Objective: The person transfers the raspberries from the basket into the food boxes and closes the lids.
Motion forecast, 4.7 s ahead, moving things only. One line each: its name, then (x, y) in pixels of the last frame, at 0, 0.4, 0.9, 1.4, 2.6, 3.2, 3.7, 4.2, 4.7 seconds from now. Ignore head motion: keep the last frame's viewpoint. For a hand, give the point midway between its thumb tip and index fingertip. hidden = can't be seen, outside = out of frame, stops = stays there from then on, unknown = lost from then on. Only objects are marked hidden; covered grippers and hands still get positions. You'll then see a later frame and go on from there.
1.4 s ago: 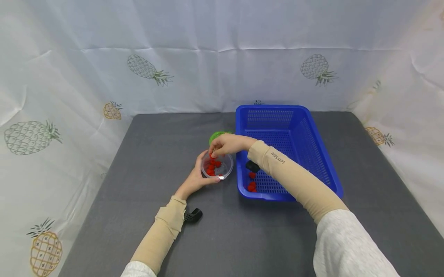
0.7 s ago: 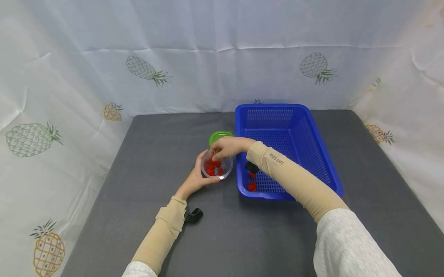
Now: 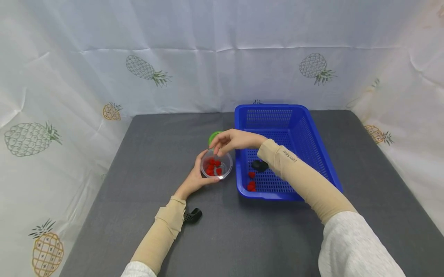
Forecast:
red raspberry: (251, 175) (251, 175) (251, 175) (251, 175) (252, 175) (253, 179) (250, 167) (247, 153) (231, 141)
right hand: (214, 152) (232, 147) (250, 165) (252, 174) (253, 174) (255, 179) (251, 168) (249, 154) (232, 141)

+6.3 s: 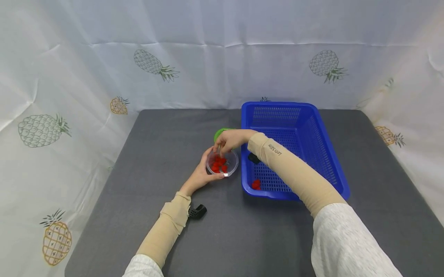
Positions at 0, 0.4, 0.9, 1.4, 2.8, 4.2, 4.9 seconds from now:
red raspberry: (255, 185) (255, 185) (255, 185) (255, 185) (255, 184) (258, 160) (244, 139)
right hand: (217, 154) (215, 149) (223, 141) (250, 144) (258, 182) (259, 161) (244, 138)

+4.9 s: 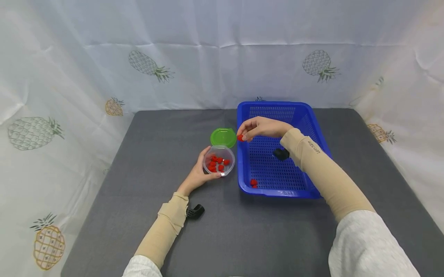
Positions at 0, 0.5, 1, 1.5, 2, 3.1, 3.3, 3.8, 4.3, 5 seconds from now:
red raspberry: (240, 138) (223, 139) (213, 143) (211, 149) (212, 156) hidden hidden hidden hidden hidden
right hand: (241, 137) (224, 138) (212, 142) (211, 149) (212, 152) (216, 143) (226, 140) (247, 152) (251, 173) (253, 184)

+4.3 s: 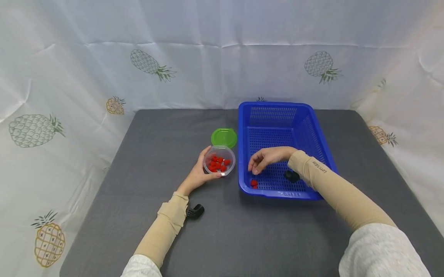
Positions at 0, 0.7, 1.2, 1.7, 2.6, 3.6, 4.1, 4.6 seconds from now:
red raspberry: (254, 183) (254, 183) (254, 183) (255, 175) (253, 139) (221, 142) (215, 149) (217, 159)
right hand: (253, 174) (254, 185) (256, 185) (255, 176) (253, 138) (220, 140) (214, 149) (214, 151)

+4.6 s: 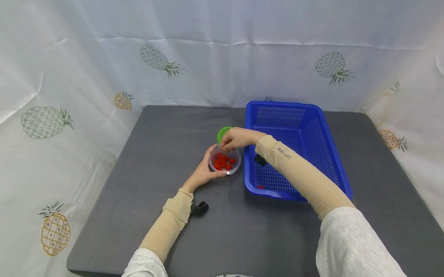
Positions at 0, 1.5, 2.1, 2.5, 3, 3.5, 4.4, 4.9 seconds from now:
red raspberry: (261, 188) (261, 188) (261, 188) (261, 188) (261, 188) (261, 188) (261, 187) (264, 171)
left hand: (220, 158) (209, 124) (216, 128) (221, 143) (222, 155) (219, 157) stops
right hand: (222, 150) (240, 106) (241, 109) (251, 129) (260, 160) (262, 181) (263, 191) (264, 172)

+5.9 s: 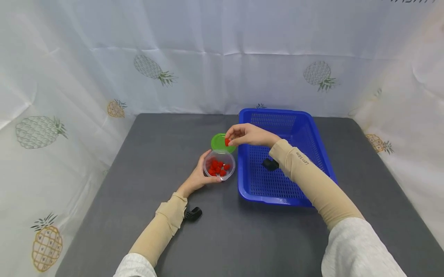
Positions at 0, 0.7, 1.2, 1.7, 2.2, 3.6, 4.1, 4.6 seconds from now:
green plastic lid: (224, 143) (224, 143) (224, 143) (224, 143) (224, 143) (217, 148) (219, 160) (222, 163)
left hand: (214, 164) (215, 164) (208, 153) (197, 130) unknown
right hand: (228, 142) (220, 158) (217, 134) (224, 120) (219, 128) (229, 156) (229, 173) (230, 174)

